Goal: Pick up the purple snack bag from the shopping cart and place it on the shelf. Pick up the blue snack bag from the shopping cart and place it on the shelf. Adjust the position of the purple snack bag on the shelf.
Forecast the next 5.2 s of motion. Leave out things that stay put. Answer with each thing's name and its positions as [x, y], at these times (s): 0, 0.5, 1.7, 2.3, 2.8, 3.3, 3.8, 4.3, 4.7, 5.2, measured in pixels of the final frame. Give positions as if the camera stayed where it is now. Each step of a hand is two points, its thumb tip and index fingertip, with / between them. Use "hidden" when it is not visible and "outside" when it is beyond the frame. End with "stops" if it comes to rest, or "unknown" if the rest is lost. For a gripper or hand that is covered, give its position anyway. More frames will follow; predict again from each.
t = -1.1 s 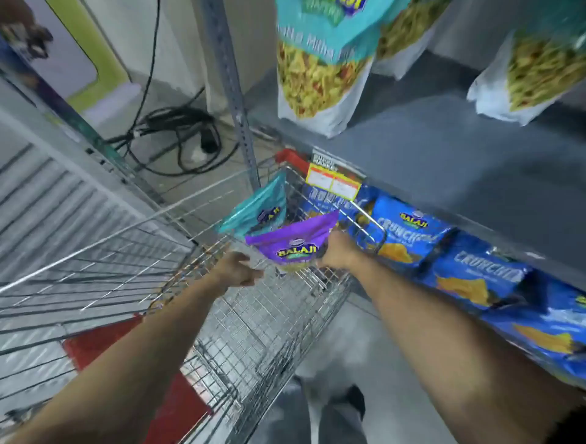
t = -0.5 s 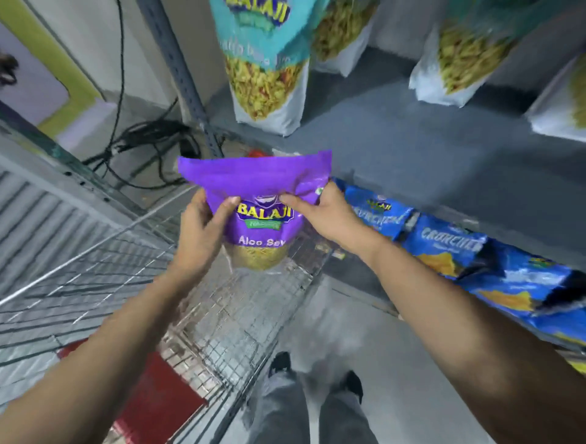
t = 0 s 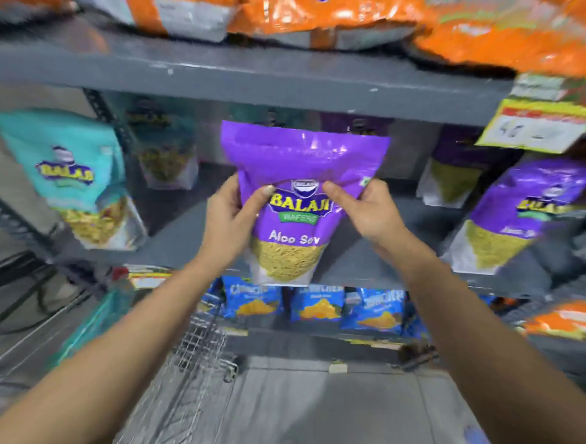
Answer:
purple Balaji Aloo Sev snack bag: [296, 203] [380, 187] hidden [378, 186] [378, 186] [378, 186] [378, 186] [378, 186] [378, 186] [372, 195]
teal-blue Balaji snack bag: [96, 322] [96, 322] [87, 341] [132, 231] [226, 170] [235, 169] [219, 188] stops
left hand: [267, 188]/[267, 185] [361, 171]/[354, 174] [67, 350]/[74, 351] [97, 208]/[105, 203] [200, 132]/[202, 127] [226, 216]/[216, 198] [212, 245]/[206, 227] [204, 247]/[182, 231] [309, 250]/[301, 235] [344, 253]/[331, 239]
right hand: [324, 189]/[324, 182] [399, 172]/[401, 172] [113, 331]/[118, 321] [172, 219]/[172, 207] [253, 144]/[258, 144] [249, 224]/[259, 201] [225, 248]/[245, 219] [244, 256]/[267, 221] [359, 268]/[373, 256] [359, 257]/[373, 225]

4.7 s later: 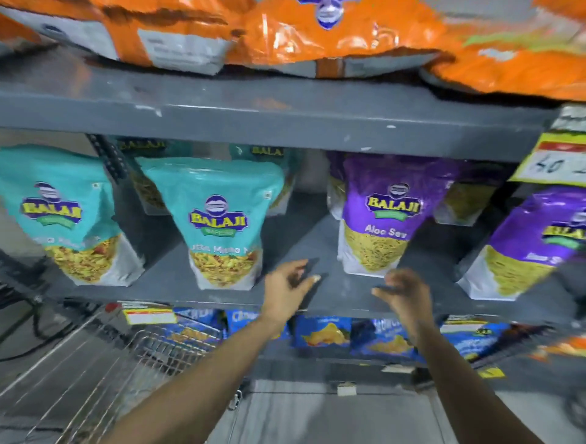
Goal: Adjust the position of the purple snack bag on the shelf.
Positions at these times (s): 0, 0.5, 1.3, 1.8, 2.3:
purple Balaji Aloo Sev snack bag: [389, 213] [383, 221] [388, 227] [383, 225] [383, 226]
left hand: [317, 280]/[307, 263] [354, 283]/[339, 266] [358, 204]/[354, 191] [354, 291]/[342, 260] [354, 291]/[342, 259]
right hand: [370, 297]/[385, 284] [370, 285]/[384, 249] [435, 205]/[433, 202] [378, 294]/[383, 258] [375, 293]/[385, 256]

